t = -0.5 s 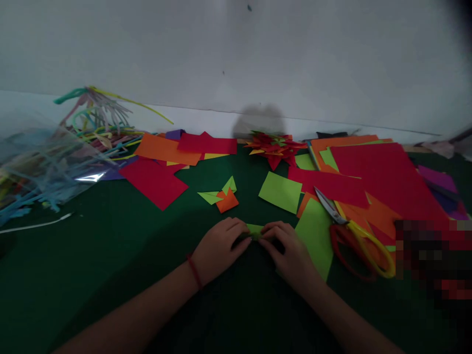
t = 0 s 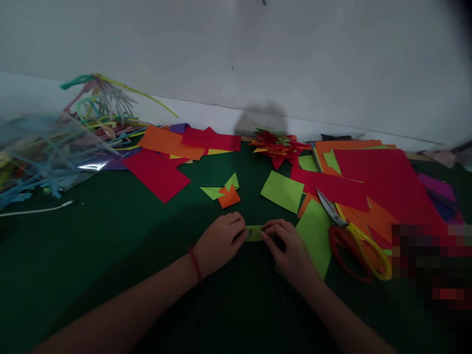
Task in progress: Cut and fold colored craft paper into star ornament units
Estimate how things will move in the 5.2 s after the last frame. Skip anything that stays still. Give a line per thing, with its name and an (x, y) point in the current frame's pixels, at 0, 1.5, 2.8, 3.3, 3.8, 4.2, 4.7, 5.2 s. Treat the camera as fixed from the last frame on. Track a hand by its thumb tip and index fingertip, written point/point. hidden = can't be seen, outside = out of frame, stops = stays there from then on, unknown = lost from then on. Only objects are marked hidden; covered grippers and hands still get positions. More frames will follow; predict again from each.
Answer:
left hand: (248, 232)/(246, 237) (245, 232)/(247, 232) (247, 233)/(247, 237) (247, 232)/(247, 236) (248, 233)/(250, 232) (248, 233)/(251, 231) (253, 239)/(256, 230) (248, 241)/(254, 230)
right hand: (266, 235)/(265, 239) (263, 237)/(266, 244) (265, 237)/(267, 244) (265, 237)/(267, 244) (264, 237)/(266, 243) (264, 237)/(265, 243) (262, 239)/(264, 242) (265, 244)/(264, 240)

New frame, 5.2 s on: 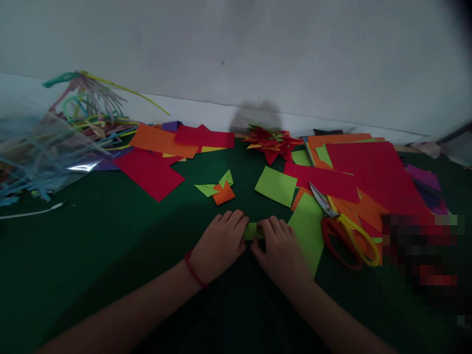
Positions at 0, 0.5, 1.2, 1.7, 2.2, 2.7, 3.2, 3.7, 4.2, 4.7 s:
folded lime green paper: (251, 231) (250, 231) (252, 233) (244, 217) (249, 220) (251, 221) (258, 231) (243, 211) (257, 215) (255, 231)
left hand: (243, 235)/(249, 224) (237, 232)/(249, 223) (245, 233)/(248, 225) (245, 223)/(238, 220) (256, 241)/(251, 230) (256, 237)/(254, 238) (255, 232)/(254, 228) (249, 223)/(247, 217) (241, 223)/(241, 201) (244, 234)/(246, 238)
right hand: (260, 238)/(258, 234) (264, 237)/(259, 233) (266, 234)/(261, 234) (274, 210)/(261, 218) (258, 219)/(261, 223) (255, 222)/(259, 227) (264, 213)/(260, 206) (251, 231)/(252, 203) (268, 214)/(263, 212) (265, 222)/(262, 217)

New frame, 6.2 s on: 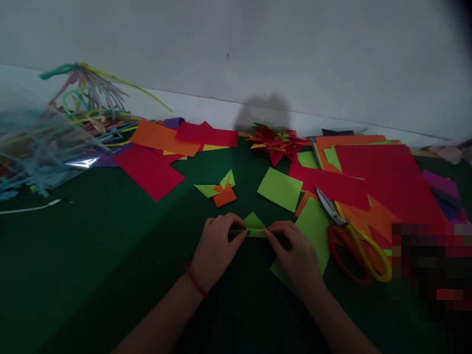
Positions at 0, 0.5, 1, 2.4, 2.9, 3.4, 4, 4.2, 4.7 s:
left hand: (246, 230)/(244, 227) (243, 232)/(245, 223) (241, 229)/(246, 224) (241, 228)/(247, 225) (242, 236)/(253, 229) stops

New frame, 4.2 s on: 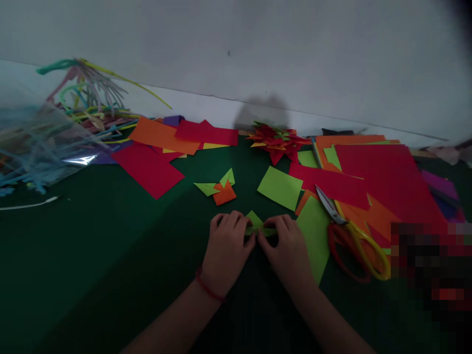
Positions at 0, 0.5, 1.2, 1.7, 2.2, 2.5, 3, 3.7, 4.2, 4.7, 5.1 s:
folded lime green paper: (254, 224) (256, 224) (256, 224) (256, 226) (255, 228) (256, 228) (257, 227) (276, 227) (264, 221) (264, 223) (258, 247)
left hand: (251, 233)/(254, 227) (250, 231)/(254, 227) (252, 235)/(256, 228) (238, 234)/(254, 226) (230, 231)/(251, 230) (235, 225)/(245, 227) (246, 235)/(249, 233) (256, 236)/(263, 233) (256, 226)/(254, 214) (261, 236)/(262, 235) (260, 232)/(256, 247)
right hand: (263, 230)/(266, 228) (268, 230)/(266, 227) (264, 233)/(265, 228) (270, 237)/(265, 231) (283, 233)/(275, 236) (284, 228)/(279, 233) (287, 228)/(278, 231) (278, 217)/(263, 216) (274, 223)/(277, 215) (266, 231)/(264, 229) (262, 249)/(259, 247)

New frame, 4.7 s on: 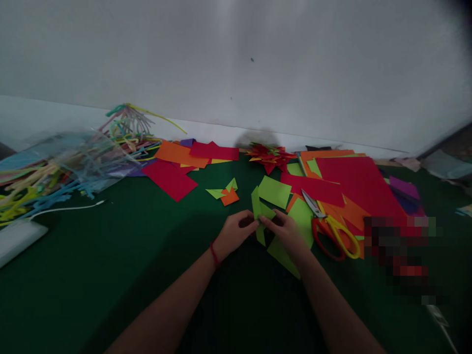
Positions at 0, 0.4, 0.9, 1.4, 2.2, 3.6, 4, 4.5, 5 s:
folded lime green paper: (260, 213) (257, 229) (254, 220) (260, 215) (257, 207) (260, 210) (262, 214) (261, 219) (255, 226)
left hand: (259, 223)/(260, 223) (258, 218)/(256, 231) (247, 208)/(248, 230) (255, 212)/(253, 224) (247, 205)/(250, 216) (250, 211)/(250, 213) (259, 221)/(257, 222) (261, 230)/(264, 227) (260, 233)/(263, 236)
right hand: (262, 217)/(261, 218) (259, 227)/(257, 229) (261, 227)/(260, 231) (271, 218)/(272, 222) (270, 209)/(266, 210) (275, 209)/(270, 208) (273, 210)/(273, 215) (271, 212)/(270, 219) (266, 215)/(265, 226)

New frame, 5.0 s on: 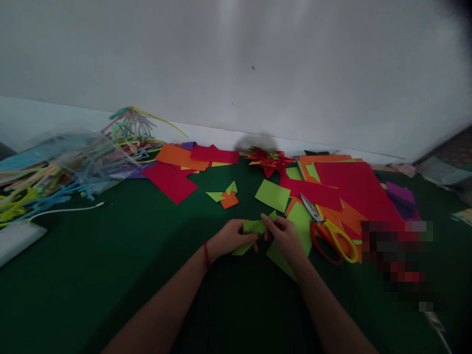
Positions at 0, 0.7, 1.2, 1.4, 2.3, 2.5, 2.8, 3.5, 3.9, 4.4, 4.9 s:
folded lime green paper: (254, 229) (258, 225) (267, 219) (267, 214) (259, 213) (259, 213) (257, 213) (260, 215) (257, 215) stops
left hand: (260, 236)/(262, 239) (262, 238)/(259, 244) (260, 234)/(252, 244) (254, 220)/(251, 231) (250, 215)/(248, 224) (250, 214)/(249, 222) (252, 217)/(250, 226) (254, 218)/(255, 232) (254, 217)/(254, 229) (254, 217)/(254, 228) (257, 221)/(260, 229)
right hand: (265, 218)/(265, 229) (269, 215)/(269, 228) (278, 211)/(281, 226) (281, 210)/(282, 222) (274, 213)/(272, 214) (274, 213)/(272, 216) (271, 215)/(270, 216) (272, 213)/(273, 223) (271, 214)/(269, 220) (269, 216)/(270, 221) (264, 218)/(264, 221)

